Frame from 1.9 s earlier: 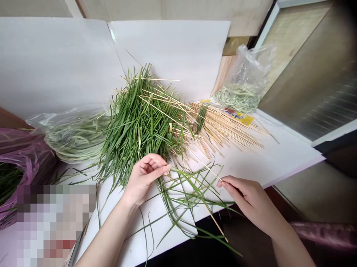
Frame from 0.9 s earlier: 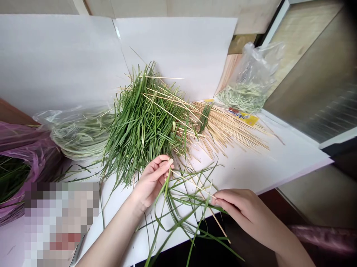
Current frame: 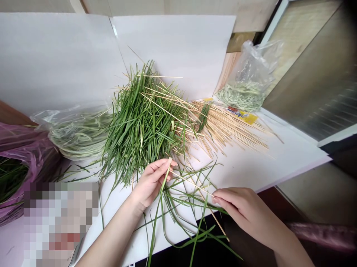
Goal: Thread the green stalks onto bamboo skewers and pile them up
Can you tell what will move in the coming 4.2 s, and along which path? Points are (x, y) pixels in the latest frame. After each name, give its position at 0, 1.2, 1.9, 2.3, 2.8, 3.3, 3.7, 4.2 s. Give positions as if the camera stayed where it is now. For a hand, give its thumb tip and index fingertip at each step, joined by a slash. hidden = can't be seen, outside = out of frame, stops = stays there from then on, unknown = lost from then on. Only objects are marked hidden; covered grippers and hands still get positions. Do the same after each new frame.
bamboo skewer: (201, 188) (199, 185) (196, 186) (194, 185) (192, 185) (208, 176) (215, 177) (213, 173)
green chive stalk: (157, 210) (159, 211) (155, 209) (155, 212) (188, 223) (204, 218) (221, 215) (220, 213)
green chive stalk: hidden hidden hidden hidden hidden hidden (176, 203) (168, 187)
left hand: (171, 161)/(177, 166) (173, 163)/(172, 162) (172, 160)/(172, 164) (172, 162)/(172, 167) (196, 184)/(193, 189) (184, 173)/(190, 165) (185, 178)/(190, 175) (176, 165)/(176, 164)
right hand: (216, 196)/(223, 213) (212, 193)/(222, 206) (208, 193)/(211, 208) (206, 193)/(203, 205) (203, 195)/(197, 205) (222, 185)/(222, 196) (231, 185)/(236, 197) (229, 183)/(232, 194)

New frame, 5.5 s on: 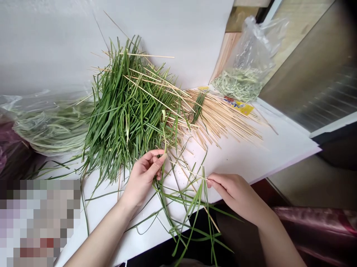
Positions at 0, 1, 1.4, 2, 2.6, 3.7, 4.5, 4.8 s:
bamboo skewer: (199, 176) (196, 176) (196, 175) (196, 175) (195, 176) (192, 169) (205, 163) (209, 158)
green chive stalk: (208, 215) (206, 215) (205, 216) (205, 216) (204, 218) (200, 213) hidden hidden
green chive stalk: (162, 193) (162, 192) (162, 193) (162, 193) (162, 195) (187, 205) hidden hidden
left hand: (166, 157)/(167, 154) (165, 157)/(167, 163) (165, 157)/(166, 164) (168, 160)/(167, 166) (167, 158)/(166, 162) (163, 170)/(159, 156) unknown
right hand: (212, 180)/(212, 191) (209, 182)/(213, 193) (210, 182)/(213, 193) (210, 182)/(216, 194) (208, 183)/(214, 194) (208, 179)/(209, 191) (218, 171)/(213, 181) (222, 167)/(216, 175)

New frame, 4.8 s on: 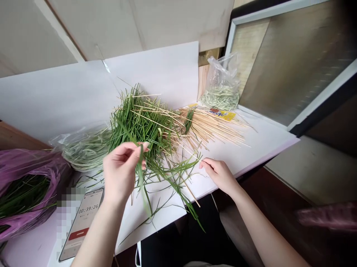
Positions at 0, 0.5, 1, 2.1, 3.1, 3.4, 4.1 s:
bamboo skewer: (194, 157) (197, 155) (199, 153) (190, 161) (190, 165) stops
green chive stalk: (141, 163) (56, 48) (144, 183) (160, 172) (163, 177) (162, 177) (171, 182)
left hand: (147, 147)/(143, 151) (74, 45)/(79, 67) (126, 170)/(124, 160) (166, 152)/(168, 154) (166, 152)/(168, 159) (166, 152)/(169, 157) (177, 159)/(178, 164)
right hand: (204, 163)/(202, 170) (206, 161)/(205, 168) (208, 160)/(207, 167) (200, 166)/(202, 176) (198, 169)/(200, 178) stops

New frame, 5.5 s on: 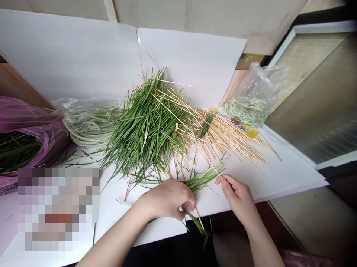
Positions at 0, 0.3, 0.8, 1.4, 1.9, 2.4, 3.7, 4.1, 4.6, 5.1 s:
bamboo skewer: (214, 168) (214, 167) (214, 167) (215, 166) (215, 165) (214, 166) (210, 171) (208, 171) (208, 169) (228, 157)
green chive stalk: (184, 209) (193, 202) (186, 126) (181, 180) (178, 178) (173, 176) (175, 176) (178, 177) (191, 180) (199, 170)
left hand: (183, 217)/(194, 215) (189, 205)/(196, 206) (194, 124)/(183, 127) (165, 170)/(166, 164) (190, 165)/(194, 158) (193, 148)/(193, 148) (192, 150)/(189, 151) (197, 157)/(192, 157) (207, 159)/(205, 158) (209, 124)/(206, 126)
right hand: (221, 178)/(219, 186) (222, 178)/(219, 185) (221, 177)/(218, 184) (223, 175)/(218, 183) (225, 176)/(220, 183) (224, 178)/(218, 184) (223, 180)/(221, 193) (221, 180)/(218, 192) (221, 178)/(216, 190) (247, 177)/(235, 172)

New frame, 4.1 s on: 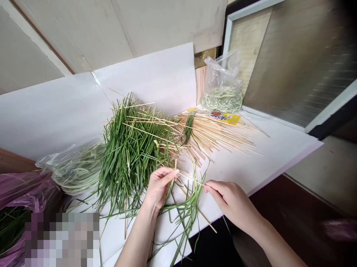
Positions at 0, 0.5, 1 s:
bamboo skewer: (195, 180) (195, 179) (191, 172)
green chive stalk: (166, 199) (178, 199) (167, 194)
left hand: (178, 171)/(176, 172) (186, 171)/(185, 170) (149, 155)/(148, 158)
right hand: (210, 185)/(211, 199) (208, 185)/(208, 197) (223, 180)/(213, 177)

